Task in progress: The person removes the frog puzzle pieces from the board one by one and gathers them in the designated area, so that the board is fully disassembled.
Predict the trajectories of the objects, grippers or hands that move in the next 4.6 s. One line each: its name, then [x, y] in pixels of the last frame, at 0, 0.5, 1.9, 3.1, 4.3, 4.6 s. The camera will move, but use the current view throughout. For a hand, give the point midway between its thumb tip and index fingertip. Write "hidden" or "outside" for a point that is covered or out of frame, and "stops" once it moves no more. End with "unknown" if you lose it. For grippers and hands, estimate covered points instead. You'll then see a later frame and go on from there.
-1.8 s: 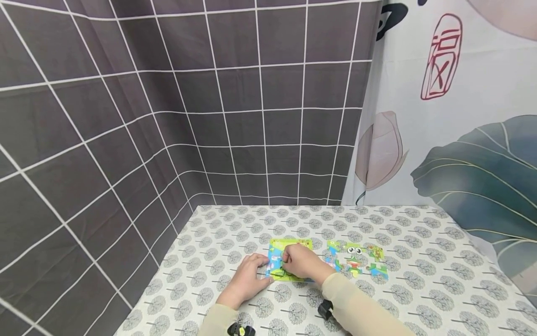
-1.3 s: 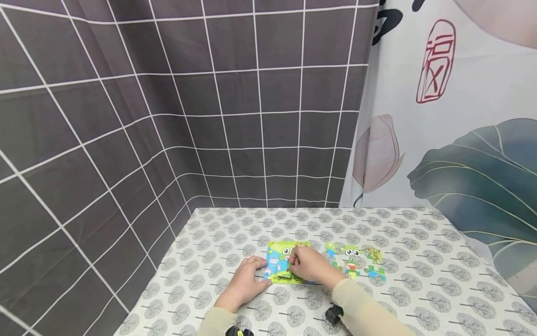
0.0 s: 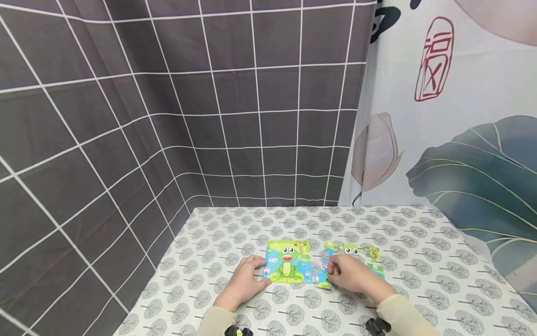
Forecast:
right hand: [333, 280] [340, 285] [333, 279] [295, 274] stops

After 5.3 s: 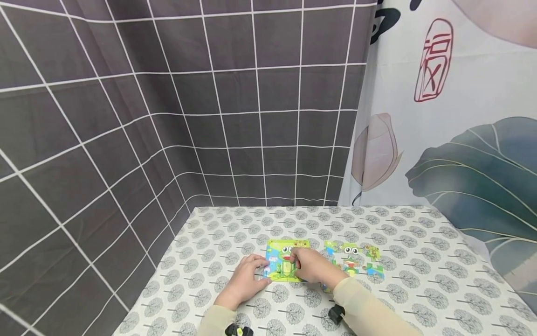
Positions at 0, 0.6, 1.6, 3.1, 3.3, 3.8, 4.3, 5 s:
green frog belly puzzle piece: [286, 270] [287, 268] [309, 269] [356, 284] [356, 285] [356, 287] stops
right hand: [297, 271] [298, 270] [319, 270] [367, 287] [369, 290] [368, 292] [367, 289] [340, 276]

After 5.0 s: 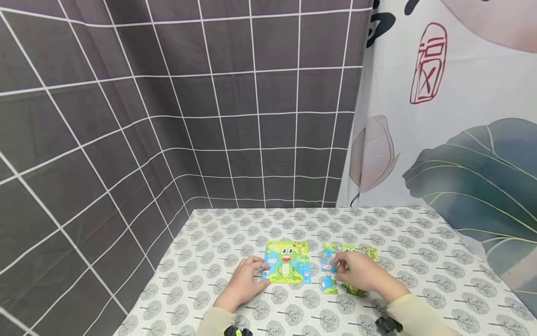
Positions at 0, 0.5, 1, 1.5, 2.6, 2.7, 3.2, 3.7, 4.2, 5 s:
blue corner puzzle piece with green frog leg: [302, 274] [302, 274] [300, 273] [300, 273] [301, 272] [301, 272] [303, 271] [304, 271] [316, 272] [344, 281]
right hand: [339, 276] [314, 271] [304, 273] [303, 271] [304, 270] [304, 270] [306, 266] [309, 266] [321, 265] [351, 277]

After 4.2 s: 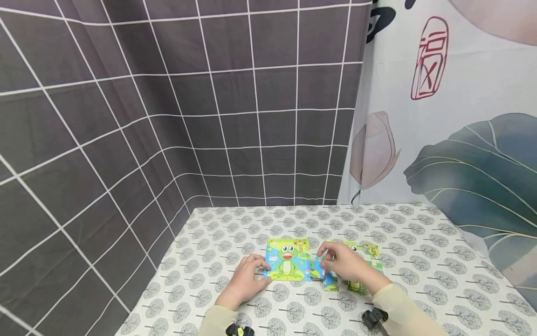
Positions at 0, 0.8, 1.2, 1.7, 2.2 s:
blue corner puzzle piece with green frog leg: [317, 270] [345, 279] [368, 287] [382, 293] hidden
right hand: [322, 263] [352, 275] [375, 282] [391, 289] unknown

